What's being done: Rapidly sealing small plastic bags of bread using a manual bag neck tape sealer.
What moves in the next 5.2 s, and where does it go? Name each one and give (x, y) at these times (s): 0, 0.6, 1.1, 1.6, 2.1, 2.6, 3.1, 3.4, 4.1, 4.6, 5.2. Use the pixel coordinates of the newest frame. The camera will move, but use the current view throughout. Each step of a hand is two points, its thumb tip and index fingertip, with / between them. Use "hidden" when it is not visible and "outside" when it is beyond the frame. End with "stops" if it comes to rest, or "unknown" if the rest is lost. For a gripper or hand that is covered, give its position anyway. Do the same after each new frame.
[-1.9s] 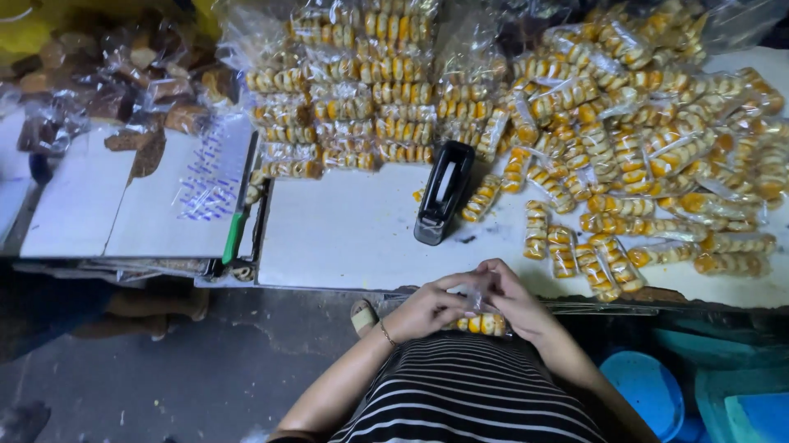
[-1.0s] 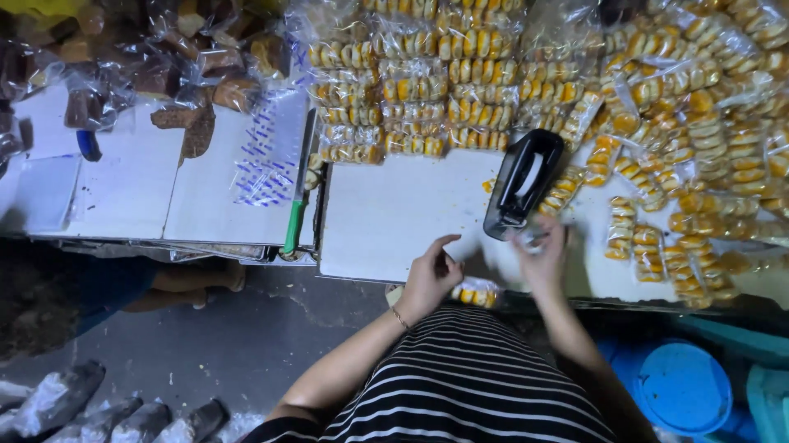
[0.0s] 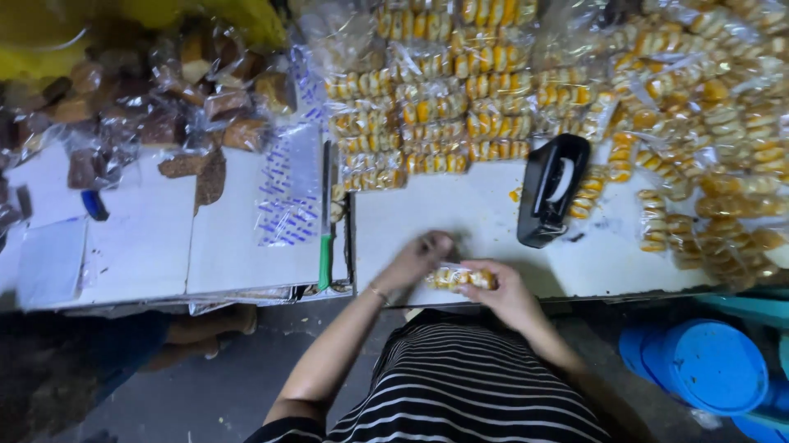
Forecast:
clear bag of yellow pastries: hidden (490, 240) (610, 306) (602, 340) (546, 315) (497, 317) (523, 294) (553, 286) outside hidden hidden
clear bag of yellow pastries: (436, 162) (436, 162) (436, 162) (436, 162) (436, 162) (436, 162) (436, 162) (436, 162) (429, 169) (503, 219) (503, 313)
left hand: (443, 229)/(438, 228) (459, 233)/(454, 226) (571, 286)/(566, 288) (609, 310)/(603, 313) (543, 305)/(550, 293) (492, 304)/(489, 304) (516, 270)/(510, 253) (539, 261)/(534, 248) (413, 165)/(399, 162) (477, 203)/(480, 192) (504, 301)/(511, 300)
right hand: (466, 289)/(470, 262) (524, 281)/(549, 223) (587, 321)/(594, 306) (596, 335)/(601, 322) (541, 276)/(538, 278) (496, 298)/(496, 304) (535, 213)/(542, 208) (558, 268)/(560, 272) outside (537, 261)/(572, 205) (505, 282)/(506, 270)

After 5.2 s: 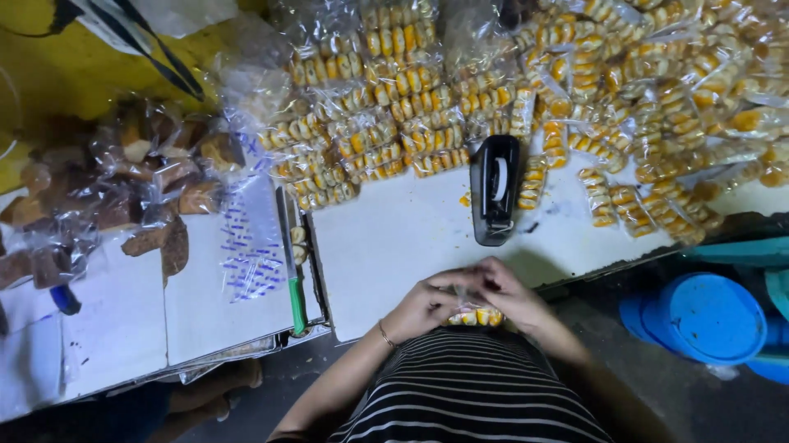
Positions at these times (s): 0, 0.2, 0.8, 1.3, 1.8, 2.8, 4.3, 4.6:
clear bag of yellow pastries: (476, 316) (484, 324) (516, 305) (509, 288) (478, 265) hidden hidden hidden
clear bag of yellow pastries: hidden hidden hidden hidden hidden (500, 307) (471, 280) (463, 277)
left hand: (471, 305)/(477, 303) (481, 308)/(487, 298) (488, 286)/(482, 284) (485, 277)/(475, 274) (344, 176)/(320, 175) (521, 302)/(513, 292) (449, 262)/(442, 253) (436, 245)/(435, 235)
right hand: (476, 285)/(474, 273) (492, 306)/(489, 286) (511, 256)/(524, 249) (508, 262)/(509, 259) (489, 277)/(484, 254) (507, 285)/(503, 276) (482, 259)/(485, 258) (445, 277)/(450, 253)

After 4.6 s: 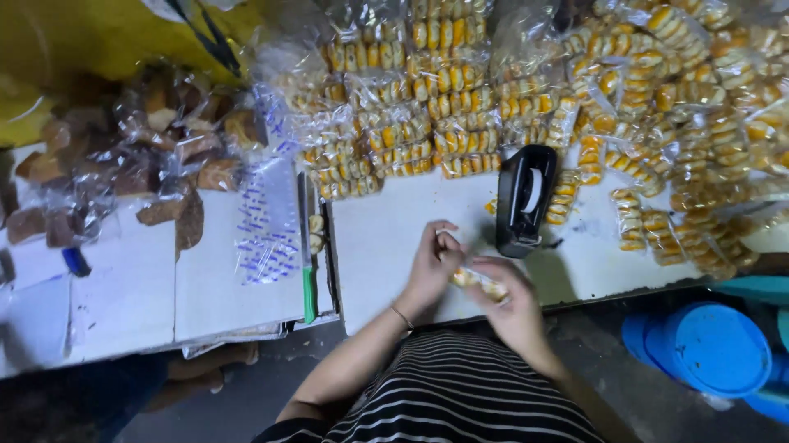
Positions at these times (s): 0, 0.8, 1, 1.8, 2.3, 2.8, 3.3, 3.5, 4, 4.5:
clear bag of yellow pastries: (480, 283) (717, 24) (717, 24) (717, 24) (717, 24) hidden hidden hidden hidden hidden
clear bag of yellow pastries: hidden (507, 243) (529, 329) (585, 351) (537, 342) (485, 304) (494, 296) (499, 268) hidden hidden
clear bag of yellow pastries: hidden hidden hidden hidden hidden hidden hidden hidden (427, 74) (576, 330)
left hand: (462, 250)/(461, 241) (468, 227)/(470, 222) (539, 268)/(537, 271) (588, 340)/(586, 329) (535, 324)/(526, 323) (474, 282)/(466, 271) (488, 278)/(484, 282) (461, 195)/(459, 184) (413, 91)/(406, 95) (572, 305)/(568, 312)
right hand: (471, 287)/(478, 262) (514, 267)/(531, 204) (532, 321)/(535, 293) (577, 321)/(572, 310) (531, 320)/(534, 332) (519, 243)/(528, 240) (499, 282)/(491, 253) (496, 281)/(505, 244) (564, 253)/(574, 221) (575, 329)/(582, 312)

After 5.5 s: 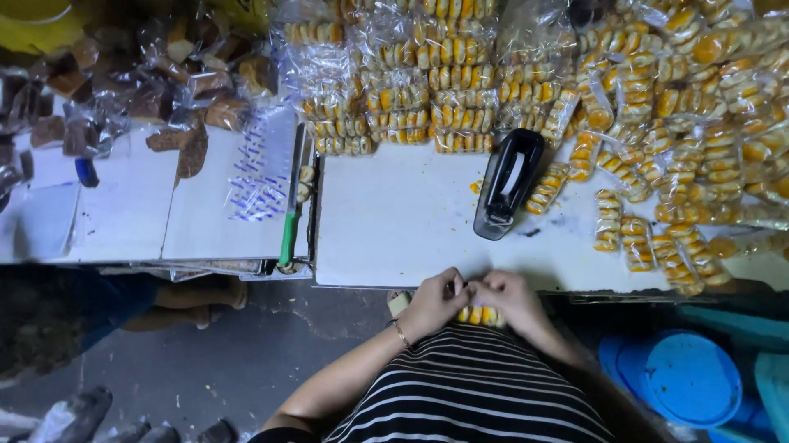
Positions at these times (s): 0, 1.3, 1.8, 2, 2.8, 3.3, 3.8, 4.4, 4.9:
clear bag of yellow pastries: (477, 315) (673, 67) hidden hidden hidden hidden hidden hidden hidden
clear bag of yellow pastries: hidden hidden (531, 305) (518, 306) (460, 308) (439, 274) (494, 267) (788, 8) (785, 15)
clear bag of yellow pastries: hidden hidden hidden hidden hidden hidden hidden (445, 11) (524, 229)
left hand: (470, 294)/(459, 292) (365, 51)/(342, 40) (518, 251)/(513, 255) (517, 279)/(515, 279) (453, 302)/(450, 299) (438, 254)/(438, 241) (482, 245)/(493, 238) outside (505, 192)/(505, 193)
right hand: (480, 282)/(488, 285) (626, 152)/(684, 128) (513, 287)/(523, 261) (520, 299)/(518, 292) (463, 298)/(464, 299) (492, 202)/(499, 207) (500, 248)/(504, 231) (638, 164)/(671, 137) (532, 242)/(548, 204)

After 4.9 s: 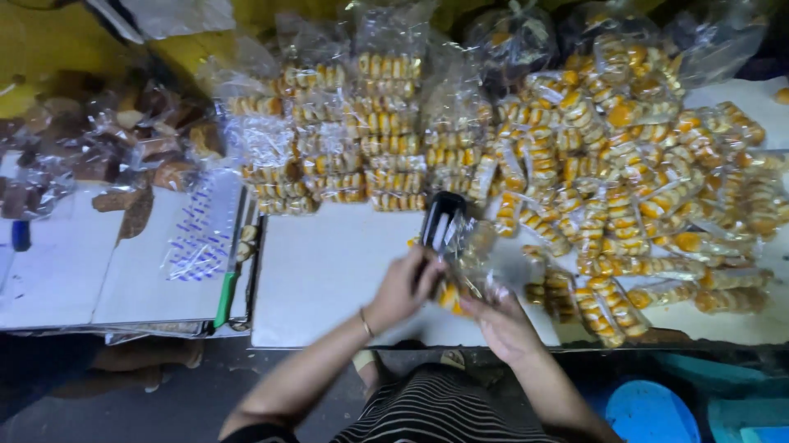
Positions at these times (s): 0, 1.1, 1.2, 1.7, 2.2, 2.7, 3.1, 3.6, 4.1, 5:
clear bag of yellow pastries: (454, 293) (384, 355) (397, 357) (436, 381) (443, 352) (426, 328) (435, 295) hidden hidden hidden
clear bag of yellow pastries: hidden hidden hidden hidden hidden hidden hidden (418, 252) (430, 359) (455, 390)
left hand: (432, 258)/(433, 258) (379, 356)/(377, 332) (388, 354)/(384, 345) (426, 369)/(424, 369) (423, 339)/(417, 324) (416, 310)/(410, 299) (391, 227)/(380, 214) (395, 226)/(396, 226) (435, 355)/(430, 343) (445, 379)/(440, 377)
right hand: (462, 305)/(478, 267) (391, 352)/(388, 342) (405, 354)/(404, 352) (437, 354)/(441, 367) (430, 272)/(439, 263) (436, 315)/(438, 310) (440, 302)/(448, 274) (419, 277)/(447, 250) (433, 352)/(435, 338) (453, 365)/(455, 377)

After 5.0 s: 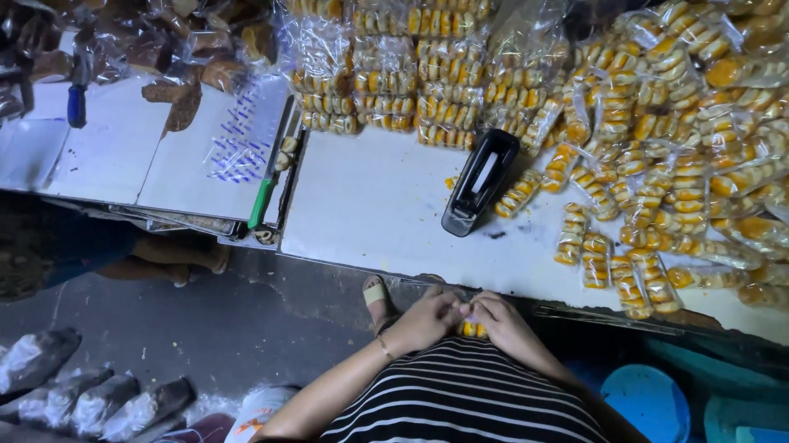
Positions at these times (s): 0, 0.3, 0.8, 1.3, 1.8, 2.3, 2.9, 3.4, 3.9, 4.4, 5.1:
clear bag of yellow pastries: (471, 327) (444, 294) (411, 256) (448, 215) hidden hidden hidden hidden hidden hidden hidden
clear bag of yellow pastries: hidden hidden hidden hidden (439, 242) (480, 318) (466, 324) (429, 284) (396, 255) (585, 97) hidden
clear bag of yellow pastries: hidden hidden hidden hidden hidden hidden hidden hidden hidden (319, 82) (446, 288)
left hand: (465, 313)/(459, 311) (430, 275)/(425, 265) (400, 232)/(402, 222) (394, 132)/(400, 132) (424, 193)/(427, 190) (479, 310)/(481, 306) (463, 316)/(457, 316) (420, 262)/(425, 246) (389, 234)/(388, 239) (306, 59)/(295, 65) (474, 265)/(473, 266)
right hand: (472, 306)/(471, 317) (466, 224)/(486, 210) (431, 247)/(433, 249) (444, 220)/(465, 198) (433, 235)/(458, 206) (494, 285)/(489, 273) (470, 315)/(470, 316) (460, 209)/(466, 209) (405, 241)/(411, 229) (532, 186)/(576, 172) (461, 300)/(455, 285)

